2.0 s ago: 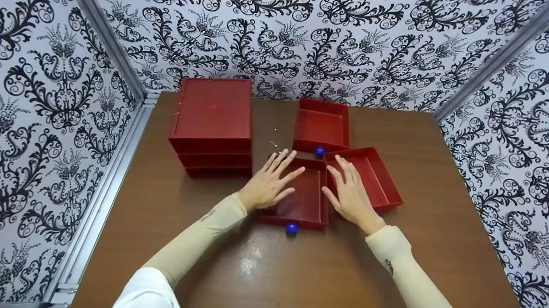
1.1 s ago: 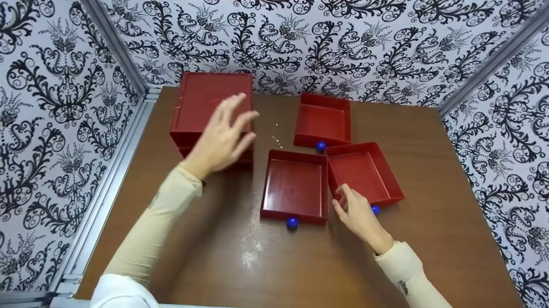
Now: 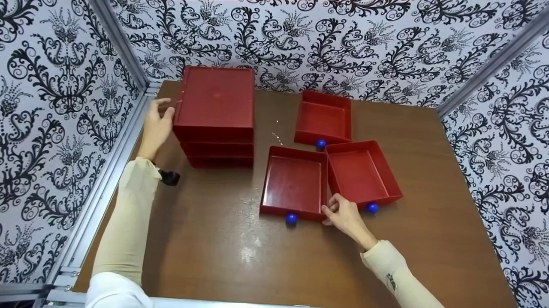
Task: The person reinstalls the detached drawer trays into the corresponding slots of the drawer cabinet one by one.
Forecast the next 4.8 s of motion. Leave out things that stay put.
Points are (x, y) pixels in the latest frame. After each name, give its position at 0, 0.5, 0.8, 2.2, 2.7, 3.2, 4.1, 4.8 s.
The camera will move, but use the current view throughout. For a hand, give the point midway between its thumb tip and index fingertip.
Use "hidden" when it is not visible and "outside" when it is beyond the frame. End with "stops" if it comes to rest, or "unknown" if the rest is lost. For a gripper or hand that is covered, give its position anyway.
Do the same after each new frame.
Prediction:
red drawer tray with blue knob: (294, 185) (294, 184) (293, 186) (262, 215) (253, 217) (248, 216) (240, 207) (236, 204)
left hand: (171, 106) (177, 107) (179, 107) stops
right hand: (326, 210) (328, 211) (328, 212) (309, 223) (300, 220) (294, 217) (285, 208) (282, 208)

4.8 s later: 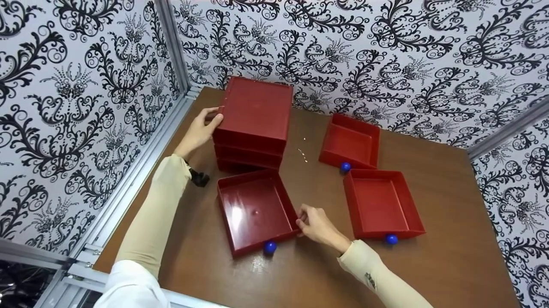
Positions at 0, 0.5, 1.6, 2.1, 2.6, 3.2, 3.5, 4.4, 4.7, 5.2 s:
red drawer tray with blue knob: (256, 211) (252, 206) (247, 197) (246, 194) (244, 192) (244, 188) (244, 187) (244, 182) stops
right hand: (300, 223) (292, 223) (282, 213) (280, 213) (277, 209) (276, 203) (275, 201) (275, 193) stops

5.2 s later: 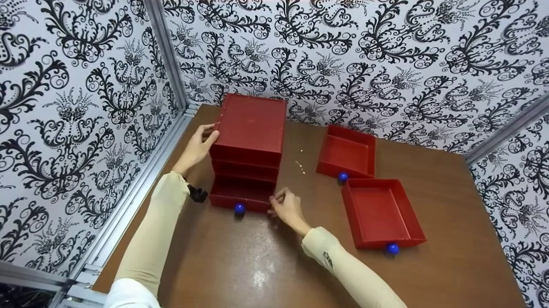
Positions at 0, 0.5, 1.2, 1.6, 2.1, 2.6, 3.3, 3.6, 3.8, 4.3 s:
red drawer tray with blue knob: (243, 194) (243, 192) (244, 190) (245, 189) (245, 187) (246, 182) stops
right hand: (274, 202) (276, 199) (278, 197) (278, 197) (277, 196) (275, 197) (268, 201) (267, 202) (268, 202) (301, 202)

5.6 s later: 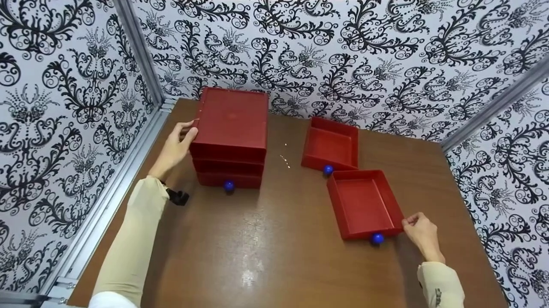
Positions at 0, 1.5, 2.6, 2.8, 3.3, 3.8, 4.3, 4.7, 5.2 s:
red drawer tray with blue knob: (365, 204) (365, 204) (366, 210) (365, 209) (358, 208) (345, 208) (326, 212) (304, 218) (280, 227)
right hand: (409, 225) (408, 228) (407, 235) (407, 234) (402, 231) (391, 228) (374, 226) (356, 225) (332, 225)

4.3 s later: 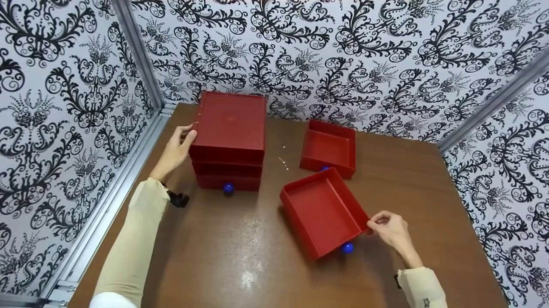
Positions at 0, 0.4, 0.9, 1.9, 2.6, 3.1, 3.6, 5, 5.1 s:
red drawer tray with blue knob: (324, 213) (303, 219) (279, 228) (262, 229) (253, 221) (248, 218) (243, 215) (234, 208) (233, 207)
right hand: (372, 226) (354, 225) (331, 225) (314, 224) (306, 224) (300, 225) (294, 226) (280, 225) (279, 225)

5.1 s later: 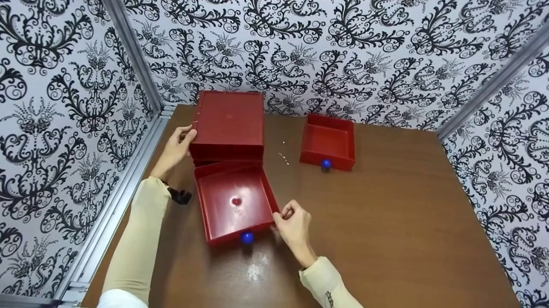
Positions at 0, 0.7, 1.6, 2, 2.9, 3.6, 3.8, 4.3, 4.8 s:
red drawer tray with blue knob: (236, 203) (234, 201) (229, 199) (227, 198) (226, 189) (227, 183) (227, 181) (228, 177) (229, 174)
right hand: (282, 217) (275, 220) (266, 226) (264, 223) (260, 213) (260, 199) (260, 196) (261, 188) (261, 179)

